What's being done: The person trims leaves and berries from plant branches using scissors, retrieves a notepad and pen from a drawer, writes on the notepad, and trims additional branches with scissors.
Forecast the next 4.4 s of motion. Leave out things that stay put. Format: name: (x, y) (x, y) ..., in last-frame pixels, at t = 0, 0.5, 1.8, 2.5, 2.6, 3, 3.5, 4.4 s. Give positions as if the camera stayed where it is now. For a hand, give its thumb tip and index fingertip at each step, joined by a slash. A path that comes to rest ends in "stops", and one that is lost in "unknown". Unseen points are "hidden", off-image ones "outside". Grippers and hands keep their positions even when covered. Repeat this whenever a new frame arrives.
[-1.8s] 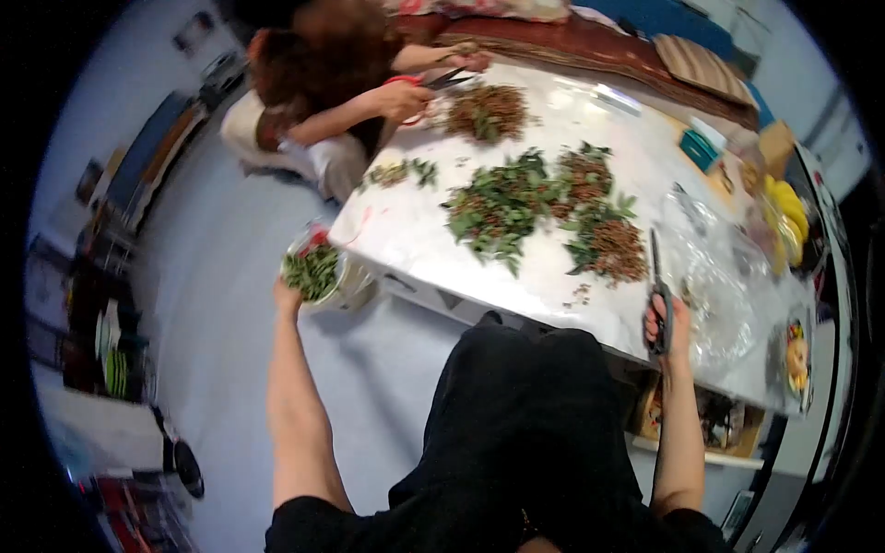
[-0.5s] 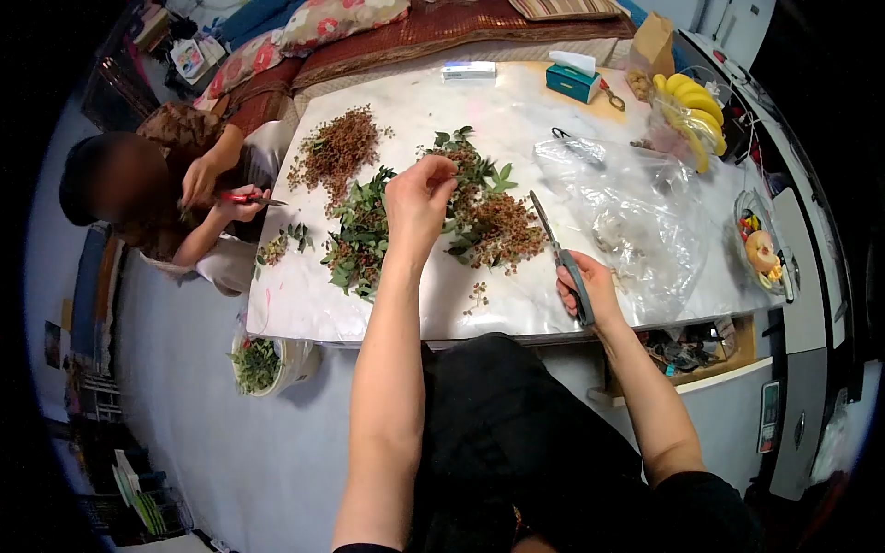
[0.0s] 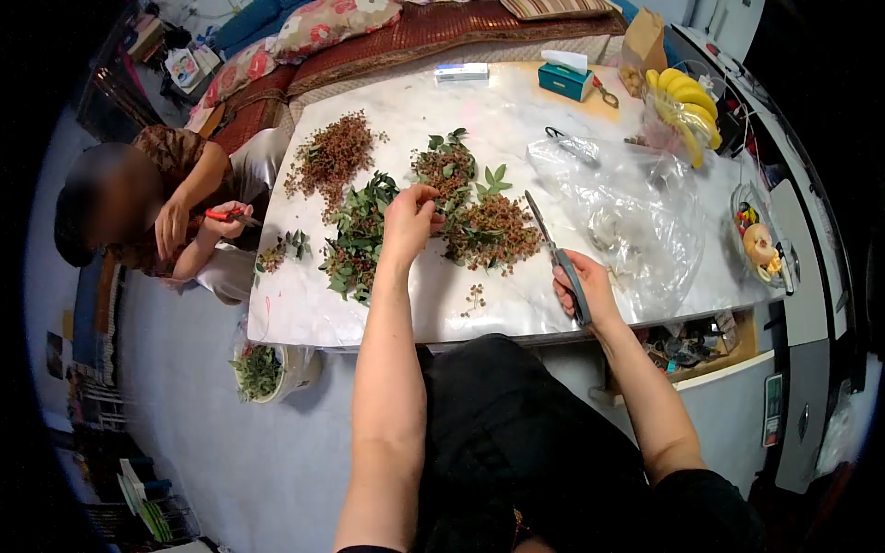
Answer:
gray-handled scissors: (555, 252) (555, 251) (522, 265) (517, 256) (518, 256) (519, 255) (527, 254) (520, 261)
sprig with dark green leaves and berries: hidden (447, 231) (451, 185) (460, 185) (461, 186) (461, 181) (460, 180) (467, 183)
left hand: (432, 200)/(436, 191) (440, 234)/(444, 221) (424, 187)/(422, 179) (432, 192)/(430, 181) (433, 194)/(432, 182) (435, 194)/(434, 180) (434, 189)/(433, 179) (443, 188)/(441, 183)
right hand: (554, 269)/(553, 257) (553, 269)/(552, 256) (528, 293)/(524, 260) (534, 292)/(535, 252) (534, 291)/(535, 252) (536, 290)/(535, 249) (544, 288)/(546, 244) (535, 288)/(522, 282)

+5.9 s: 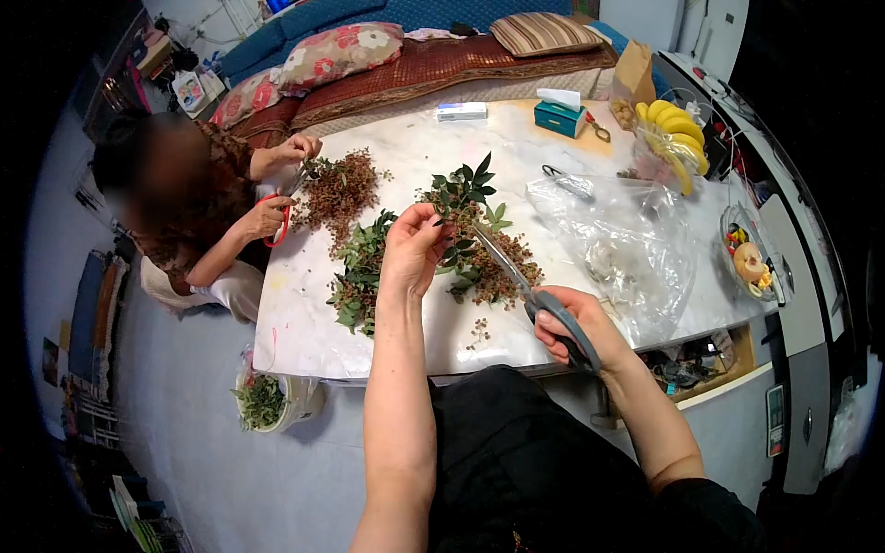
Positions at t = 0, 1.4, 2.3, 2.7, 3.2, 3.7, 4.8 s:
sprig with dark green leaves and berries: (462, 203) (470, 212) (467, 209) (478, 220) (463, 206) (472, 206) (453, 197)
right hand: (538, 312)/(529, 306) (535, 309)/(537, 275) (535, 314)/(522, 302) (536, 312)/(527, 294) (537, 314)/(525, 298) (534, 310)/(526, 311) (527, 321)/(514, 305)

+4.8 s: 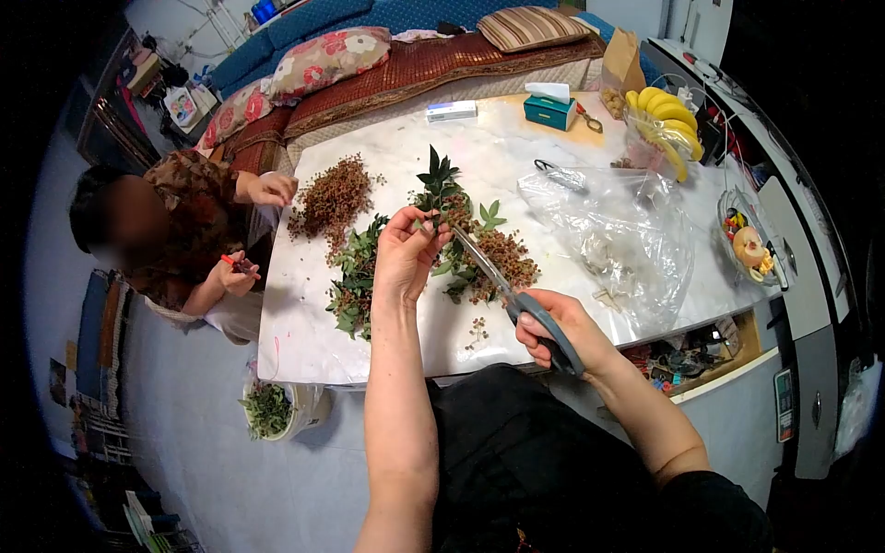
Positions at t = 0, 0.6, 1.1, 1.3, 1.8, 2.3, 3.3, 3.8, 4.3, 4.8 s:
gray-handled scissors: (509, 294) (516, 282) (526, 277) (525, 271) (533, 269) (536, 266) (533, 286) (527, 286) (525, 286) (540, 281)
sprig with dark green leaves and berries: (441, 198) (434, 193) (451, 207) (457, 213) (468, 220) (472, 226) (450, 201) (453, 205) (456, 209) (421, 210)
left hand: (432, 224)/(426, 212) (428, 224)/(423, 211) (423, 221)/(420, 212) (430, 223)/(425, 212) (439, 226)/(436, 218) (447, 233)/(445, 223) (433, 227)/(429, 212) (437, 227)/(429, 216) (444, 236)/(437, 220) (429, 239)/(422, 215)
right hand: (520, 319)/(507, 304) (536, 306)/(513, 298) (548, 306)/(540, 271) (550, 301)/(542, 266) (560, 297)/(549, 265) (573, 290)/(556, 259) (545, 308)/(531, 294) (534, 312)/(527, 291) (538, 312)/(528, 284) (545, 304)/(541, 285)

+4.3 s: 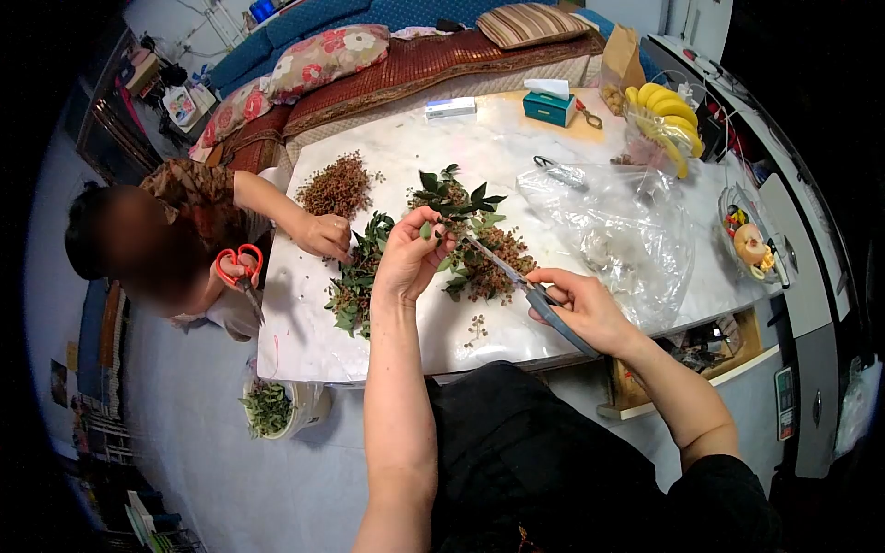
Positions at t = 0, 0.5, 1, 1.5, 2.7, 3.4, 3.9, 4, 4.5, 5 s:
gray-handled scissors: (524, 283) (539, 278) (522, 287) (521, 283) (533, 287) (529, 293) (526, 294) (526, 293) (526, 293) (538, 298)
sprig with dark green leaves and berries: (454, 206) (419, 208) (442, 200) (451, 207) (213, 394) (264, 403) stops
long branch with light green leaves and berries: hidden hidden hidden hidden hidden (366, 252) (381, 237) (391, 236) (356, 208) (420, 220)
left hand: (442, 233)/(435, 217) (427, 236)/(420, 212) (434, 231)/(430, 209) (443, 233)/(440, 215) (214, 401)/(212, 400) (288, 308)/(286, 306) (394, 236)/(390, 233) (402, 234)/(400, 231) (334, 194)/(332, 191) (388, 227)/(388, 227)

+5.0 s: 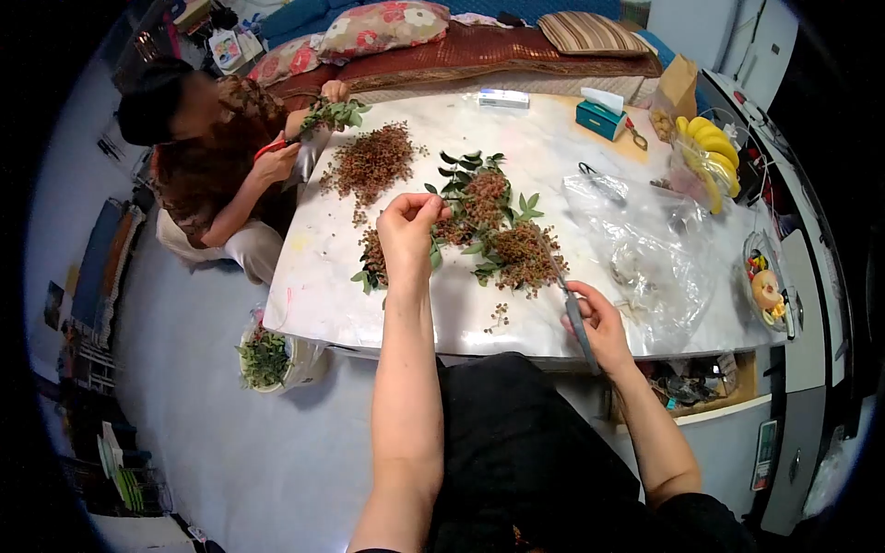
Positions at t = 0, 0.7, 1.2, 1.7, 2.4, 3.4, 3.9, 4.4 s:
gray-handled scissors: (568, 297) (548, 256) (549, 252) (551, 251) (556, 256) (568, 271) (562, 257) (566, 257)
long branch with light green leaves and berries: (470, 198) (486, 211) (493, 214) (495, 213) (493, 211) stops
left hand: (436, 199)/(436, 198) (463, 208)/(463, 208) (472, 209)/(470, 210) (475, 211)/(473, 212) (470, 210)/(470, 212) (472, 206)/(469, 208) (476, 209)/(474, 210) (469, 206)/(469, 207)
right hand: (562, 317)/(566, 286) (569, 285)/(563, 254) (572, 278)/(565, 252) (575, 278)/(570, 249) (581, 280)/(577, 248) (577, 294)/(575, 279) (583, 283)/(579, 260) (593, 281)/(589, 256)

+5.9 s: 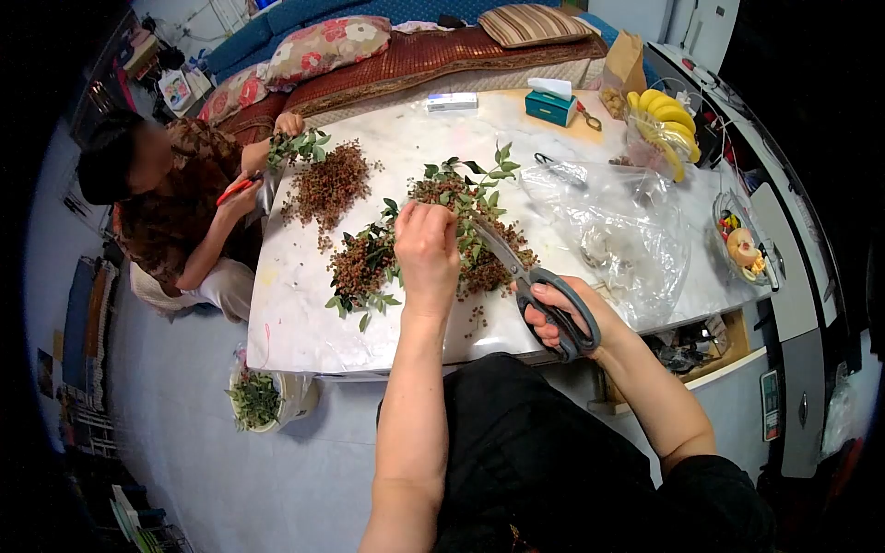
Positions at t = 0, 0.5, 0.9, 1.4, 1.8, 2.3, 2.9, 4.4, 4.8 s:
long branch with light green leaves and berries: (474, 205) (480, 205) (483, 209) (466, 203) (449, 199) (459, 201) (464, 203) (459, 204) (450, 209)
left hand: (451, 219)/(449, 219) (455, 218)/(456, 220) (459, 220)/(459, 223) (433, 220)/(433, 217) (419, 216)/(417, 213) (428, 217)/(427, 214) (437, 220)/(435, 216) (435, 217)/(431, 214) (423, 219)/(420, 216)
right hand: (534, 283)/(521, 292) (532, 271)/(517, 284) (525, 273)/(512, 282) (540, 267)/(534, 279) (540, 286)/(532, 288) (537, 279)/(518, 287) (535, 277)/(515, 282) stops

